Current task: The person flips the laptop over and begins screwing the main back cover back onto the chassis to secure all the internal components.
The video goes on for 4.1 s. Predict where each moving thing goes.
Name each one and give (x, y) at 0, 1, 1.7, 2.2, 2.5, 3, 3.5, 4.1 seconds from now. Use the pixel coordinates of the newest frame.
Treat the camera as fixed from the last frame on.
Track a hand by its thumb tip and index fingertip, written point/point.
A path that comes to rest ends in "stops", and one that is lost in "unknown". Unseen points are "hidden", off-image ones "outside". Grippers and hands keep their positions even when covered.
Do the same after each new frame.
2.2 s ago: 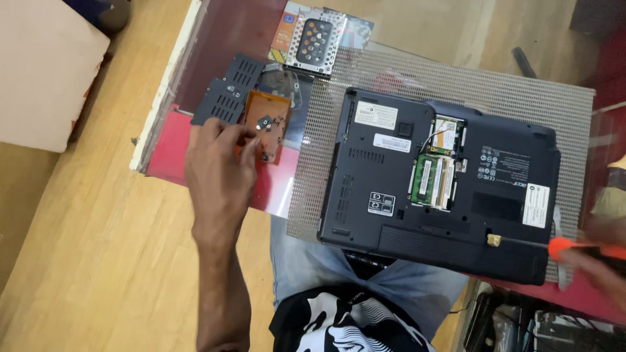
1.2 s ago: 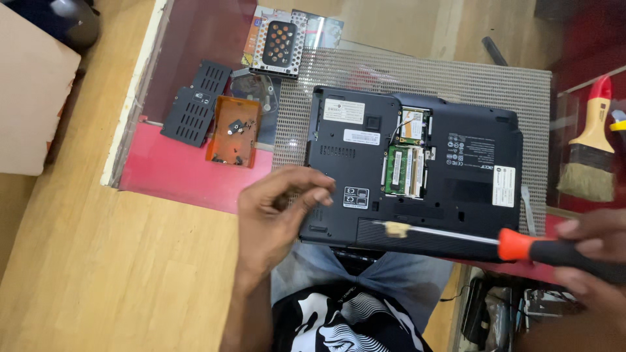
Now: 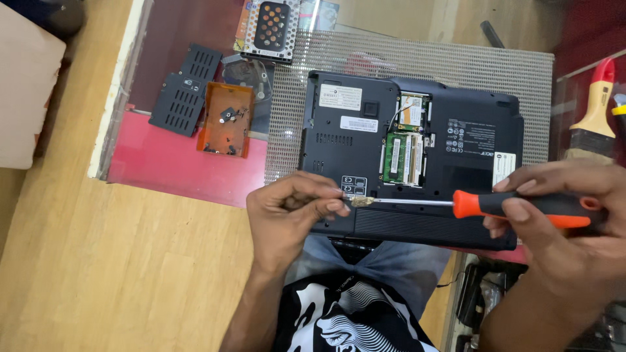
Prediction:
orange and black screwdriver: (469, 204) (492, 227) (472, 230) (489, 219) (490, 215) (428, 195) (424, 213) (417, 201)
left hand: (343, 207)/(336, 197) (356, 203)/(359, 191) (336, 187)/(347, 186) (350, 197)/(352, 169) (345, 188)/(351, 170) (356, 189)/(368, 173) (404, 216)/(412, 211) (407, 214)/(414, 200)
right hand: (509, 195)/(543, 191) (521, 233)/(576, 264) (496, 255)/(537, 266) (525, 234)/(590, 254) (523, 223)/(556, 215) (436, 227)/(445, 203) (402, 261)/(450, 214) (463, 221)/(498, 215)

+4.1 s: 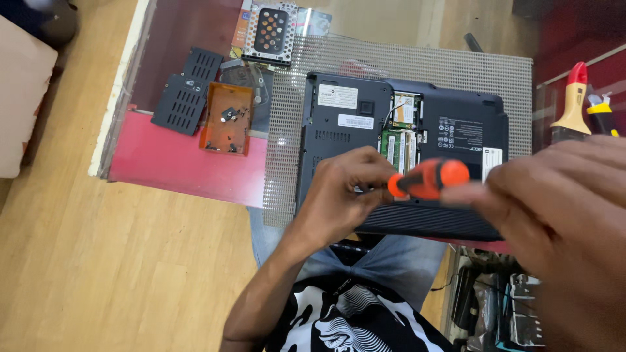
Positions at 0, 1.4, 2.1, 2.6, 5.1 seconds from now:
orange and black screwdriver: (411, 183) (416, 185) (461, 179) (467, 191) (563, 209)
left hand: (402, 202)/(407, 187) (228, 119)/(231, 122) (311, 165)/(315, 161) (338, 180)/(339, 173) (229, 115)/(228, 109)
right hand: (453, 198)/(485, 193) (425, 207)/(423, 181) (496, 215)/(486, 178) (503, 205)/(510, 187) (579, 114)/(582, 112)

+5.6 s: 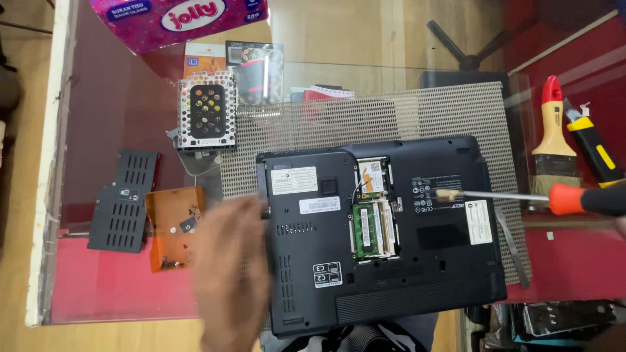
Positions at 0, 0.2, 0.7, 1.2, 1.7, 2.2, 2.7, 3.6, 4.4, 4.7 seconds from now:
orange and black screwdriver: (544, 227) (536, 233) (502, 259) (473, 276) (463, 274) (460, 275) (457, 298) (446, 238) stops
thin white antenna wire: (361, 186) (361, 186) (375, 197) (375, 195) (371, 193) (369, 197) (367, 195) stops
left hand: (255, 230)/(254, 207) (330, 220)/(332, 194) (361, 204)/(362, 209) (377, 201)/(377, 196) (362, 203)/(367, 201) (363, 206)/(364, 205) (364, 204)/(364, 205) (372, 206)/(360, 207) stops

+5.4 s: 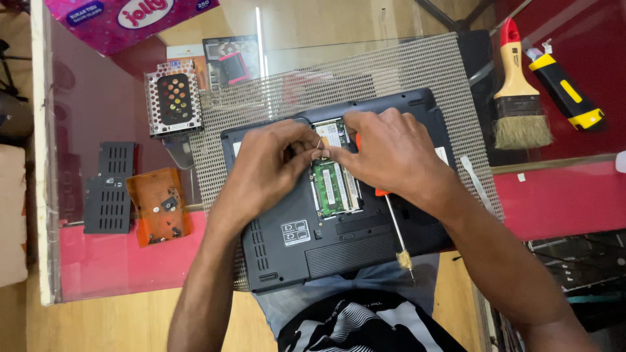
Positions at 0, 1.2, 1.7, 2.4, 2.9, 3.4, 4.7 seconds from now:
orange and black screwdriver: (383, 193) (387, 192) (387, 192) (384, 194) (392, 205) (383, 194) (383, 193)
thin white antenna wire: (320, 145) (324, 159) (325, 158) hidden hidden hidden hidden
left hand: (316, 162)/(320, 157) (308, 175)/(314, 177) (311, 172)/(316, 174) (311, 174)/(314, 175) (313, 174)/(319, 176) stops
right hand: (332, 156)/(362, 153) (334, 156)/(358, 149) (334, 153)/(358, 151) (334, 154)/(358, 148) (337, 155)/(348, 151) (337, 158)/(358, 154) (335, 158)/(352, 155)

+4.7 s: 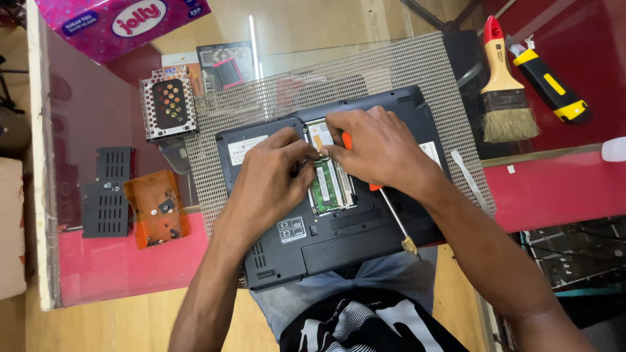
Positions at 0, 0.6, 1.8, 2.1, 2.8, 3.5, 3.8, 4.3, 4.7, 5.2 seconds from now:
orange and black screwdriver: (377, 187) (387, 205) (377, 189) (377, 190) (379, 188) (380, 189) (386, 192) (390, 198) (381, 188) (378, 188)

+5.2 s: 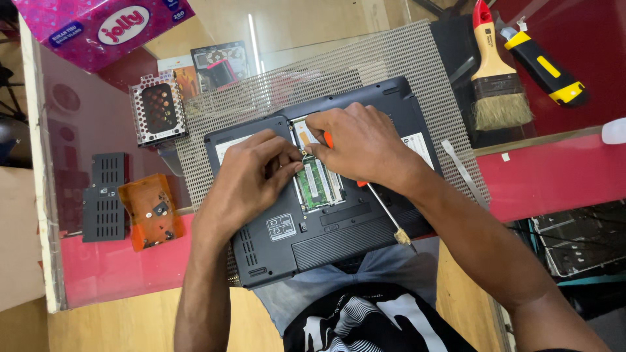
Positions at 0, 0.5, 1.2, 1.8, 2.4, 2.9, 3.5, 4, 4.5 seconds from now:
left hand: (296, 174)/(299, 168) (302, 168)/(295, 172) (301, 166)/(300, 168) (299, 163)/(298, 170) (298, 164)/(295, 171) (299, 166)/(296, 173) (298, 165)/(298, 167) (296, 159)/(295, 161) (301, 162)/(302, 161)
right hand: (312, 153)/(331, 151) (312, 150)/(330, 147) (313, 147)/(328, 147) (314, 148)/(328, 148) (313, 150)/(328, 148) (311, 153)/(329, 148) (313, 150)/(329, 147) (315, 145)/(307, 142) (315, 146)/(310, 149)

